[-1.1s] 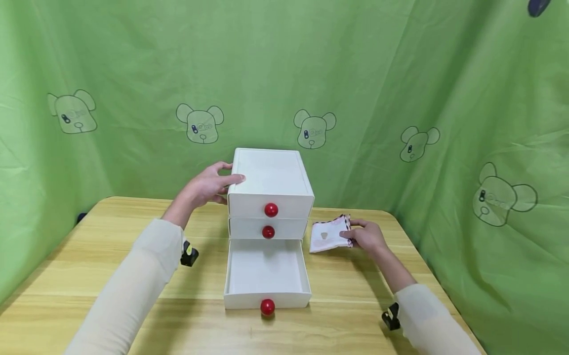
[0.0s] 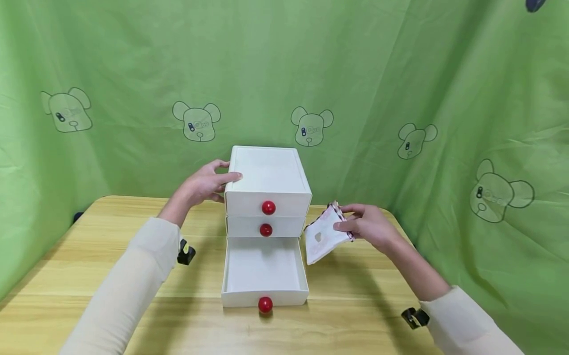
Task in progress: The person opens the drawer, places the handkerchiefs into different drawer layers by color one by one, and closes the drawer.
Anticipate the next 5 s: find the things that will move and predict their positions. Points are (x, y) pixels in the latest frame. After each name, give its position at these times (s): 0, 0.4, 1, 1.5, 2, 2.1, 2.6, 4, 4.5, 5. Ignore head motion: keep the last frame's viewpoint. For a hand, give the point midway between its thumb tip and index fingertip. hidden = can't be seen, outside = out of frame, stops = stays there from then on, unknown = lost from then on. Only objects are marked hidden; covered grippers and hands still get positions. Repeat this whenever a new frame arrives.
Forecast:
white folded handkerchief with red trim: (325, 234) (317, 243) (293, 250) (282, 255) (275, 257) (275, 258) (273, 261) (261, 265) stops
right hand: (349, 217) (340, 222) (315, 231) (304, 236) (298, 244) (297, 245) (296, 249) stops

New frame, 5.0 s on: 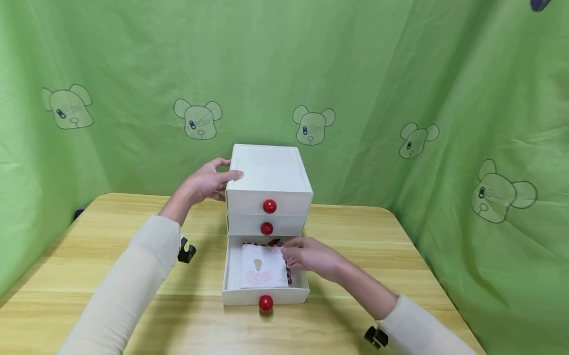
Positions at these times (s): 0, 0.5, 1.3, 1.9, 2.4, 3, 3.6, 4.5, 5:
white drawer with red knob: (265, 276) (265, 276) (265, 277) (264, 273) (264, 267) (264, 264) (264, 254) (264, 245) (264, 243)
right hand: (297, 249) (287, 275) (280, 304) (275, 303) (274, 292) (274, 284) (276, 264) (275, 248) (275, 246)

